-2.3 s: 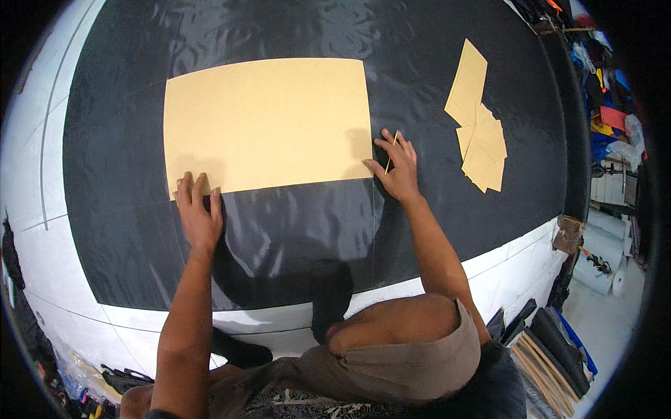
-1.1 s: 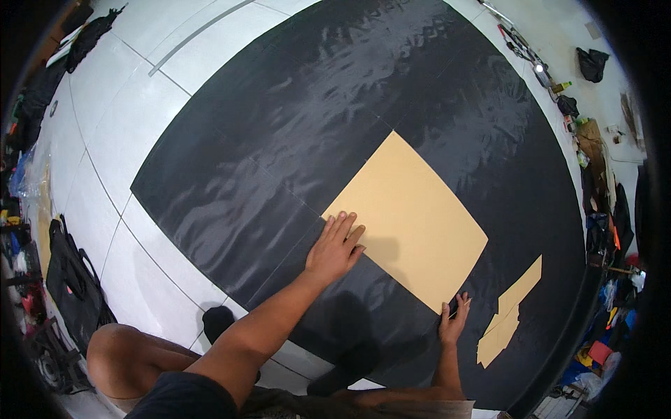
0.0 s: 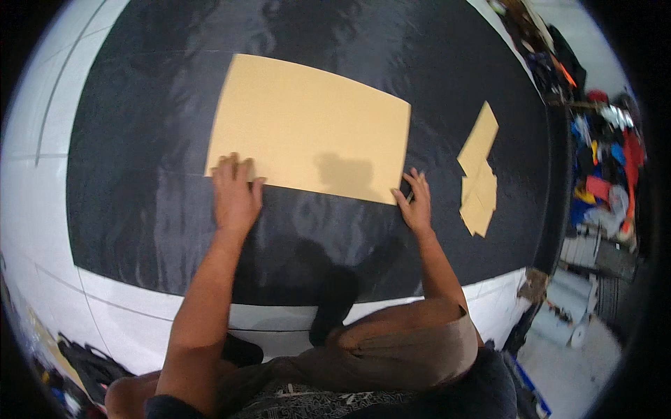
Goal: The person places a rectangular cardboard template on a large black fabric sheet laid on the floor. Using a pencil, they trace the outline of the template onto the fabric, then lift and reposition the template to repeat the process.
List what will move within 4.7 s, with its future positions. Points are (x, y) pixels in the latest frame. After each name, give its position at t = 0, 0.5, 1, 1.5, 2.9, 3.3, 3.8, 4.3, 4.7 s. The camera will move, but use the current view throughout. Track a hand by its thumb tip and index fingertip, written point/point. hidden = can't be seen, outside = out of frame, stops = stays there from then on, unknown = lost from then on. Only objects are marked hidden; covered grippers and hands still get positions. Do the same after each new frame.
large rectangular tan cardboard template: (315, 129) (322, 141) stops
thin yellow pencil: (410, 194) (431, 188) (300, 57) (271, 53) (396, 106) (429, 122) (426, 121) stops
left hand: (259, 179)/(246, 157) (268, 182)/(262, 139) (272, 190)/(264, 149) (274, 191)/(266, 152) (260, 195)/(262, 138) (261, 193)/(258, 138) (402, 170)/(406, 143) (393, 175)/(404, 134) (393, 171)/(402, 126)
right hand: (395, 191)/(405, 176) (421, 187)/(427, 177) (290, 53)/(288, 54) (264, 53)/(264, 54) (390, 106)/(391, 106) (422, 118)/(420, 121) (419, 117)/(418, 119) (423, 121)/(421, 121) (422, 124)/(422, 124)

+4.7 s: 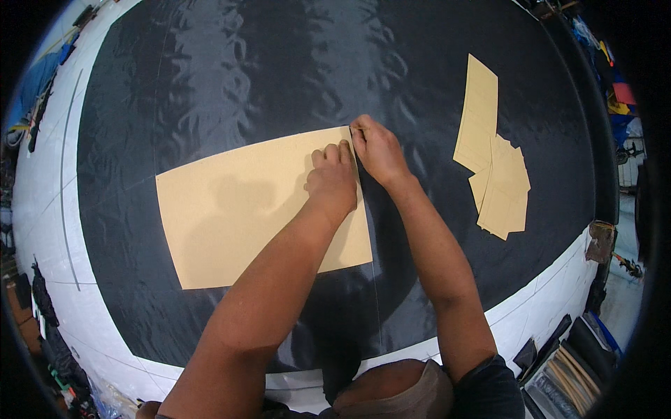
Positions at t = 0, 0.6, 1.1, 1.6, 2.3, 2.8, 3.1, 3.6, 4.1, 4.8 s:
large rectangular tan cardboard template: (262, 207) (262, 207) (262, 207) (262, 207) (253, 175) (255, 113) (236, 113) (235, 103) (233, 103) (239, 96)
thin yellow pencil: (361, 129) (368, 187) (382, 255) (382, 257) (401, 220) (401, 218) (405, 203) (482, 215) (445, 171) (383, 113)
left hand: (350, 203)/(340, 143) (351, 205)/(340, 141) (351, 204)/(340, 140) (349, 204)/(341, 140) (281, 226)/(261, 195) (184, 95)/(175, 73) (144, 198)/(142, 178) (222, 169)/(219, 146) (218, 176)/(212, 152) (208, 167)/(201, 141)
right hand: (356, 131)/(359, 129) (369, 194)/(370, 188) (378, 253)/(379, 247) (377, 261)/(379, 253) (395, 216)/(395, 205) (393, 213)/(395, 207) (398, 215)/(400, 206) (473, 221)/(477, 211) (439, 129)/(440, 128) (361, 126)/(370, 105)

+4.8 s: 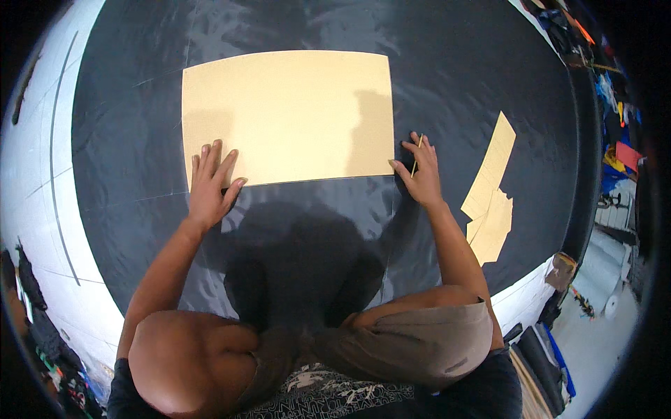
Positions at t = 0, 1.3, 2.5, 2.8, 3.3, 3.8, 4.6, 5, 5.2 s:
thin yellow pencil: (416, 156) (426, 160) (419, 156) (418, 159) (418, 157) (424, 161) (207, 59) stops
left hand: (242, 180)/(234, 151) (245, 179)/(239, 158) (232, 183)/(228, 161) (232, 184)/(227, 162) (236, 184)/(231, 163) (242, 179)/(238, 142) (242, 177)/(240, 133) stops
right hand: (394, 163)/(405, 143) (406, 161)/(417, 141) (394, 163)/(408, 142) (393, 166)/(407, 145) (396, 164)/(410, 144) (406, 161)/(417, 141) (202, 60)/(208, 59) (198, 61)/(202, 62) (197, 61)/(201, 61)

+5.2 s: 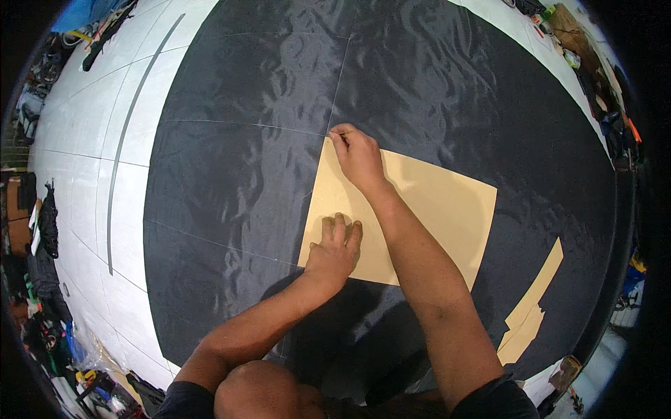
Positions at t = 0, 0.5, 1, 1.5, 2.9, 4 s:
thin yellow pencil: (341, 134) (436, 165) (484, 181) (503, 191) (455, 238) (496, 193)
left hand: (341, 256)/(354, 220) (340, 263)/(350, 221) (338, 272)/(347, 223) (333, 273)/(343, 220) (356, 250)/(365, 201) (455, 247)/(472, 193)
right hand: (333, 133)/(334, 132) (420, 161)/(420, 158) (475, 176)/(474, 177) (496, 184)/(494, 186) (444, 257)/(445, 247) (501, 194)/(495, 186)

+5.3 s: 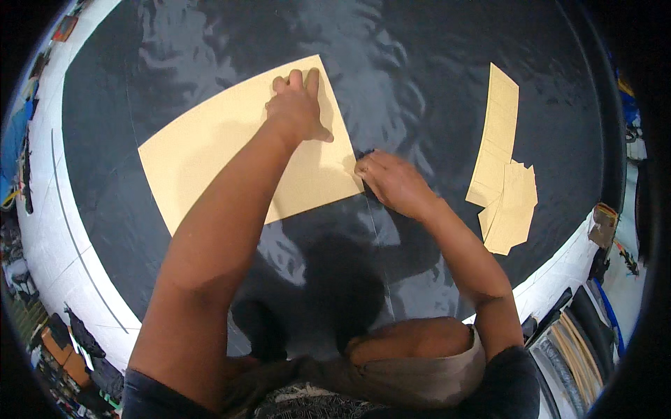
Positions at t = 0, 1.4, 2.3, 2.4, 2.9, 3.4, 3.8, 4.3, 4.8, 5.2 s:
large rectangular tan cardboard template: (247, 145) (237, 53) (215, 36) (213, 39) (209, 52) (211, 55) stops
thin yellow pencil: (361, 171) (387, 132) (293, 70) (294, 74) (302, 85) (303, 87) (297, 85) (283, 96) (291, 95) (305, 91)
left hand: (325, 141)/(313, 71) (247, 63)/(231, 38) (200, 126)/(188, 107) (200, 125)/(188, 108) (190, 129)/(181, 114) (189, 126)/(181, 115) (190, 130)/(181, 119) (181, 136)/(174, 125) (183, 136)/(176, 124) (193, 128)/(183, 118)
right hand: (365, 176)/(360, 168) (381, 151)/(381, 140) (278, 89)/(281, 70) (280, 84)/(283, 66) (291, 99)/(286, 81) (291, 97)/(286, 83) (285, 100)/(281, 83) (270, 102)/(270, 86) (277, 101)/(276, 87) (295, 99)/(292, 86)

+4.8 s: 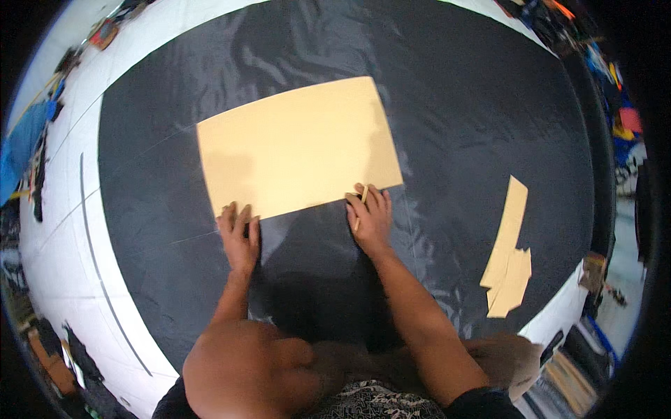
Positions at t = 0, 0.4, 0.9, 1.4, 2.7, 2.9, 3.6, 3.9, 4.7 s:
thin yellow pencil: (362, 205) (372, 201) (381, 197) (382, 197) (360, 209) (365, 207) (233, 114) (214, 117) (298, 94)
left hand: (253, 221)/(246, 207) (268, 218)/(256, 205) (272, 213)/(261, 202) (272, 215)/(263, 204) (256, 216)/(241, 176) (259, 219)/(243, 164) (269, 221)/(253, 169) (268, 213)/(256, 171) (265, 218)/(253, 167)
right hand: (350, 208)/(350, 195) (362, 206)/(360, 193) (368, 202)/(366, 189) (370, 203)/(368, 190) (350, 212)/(349, 196) (353, 212)/(353, 197) (224, 113)/(227, 111) (207, 119)/(210, 119) (289, 94)/(292, 94)

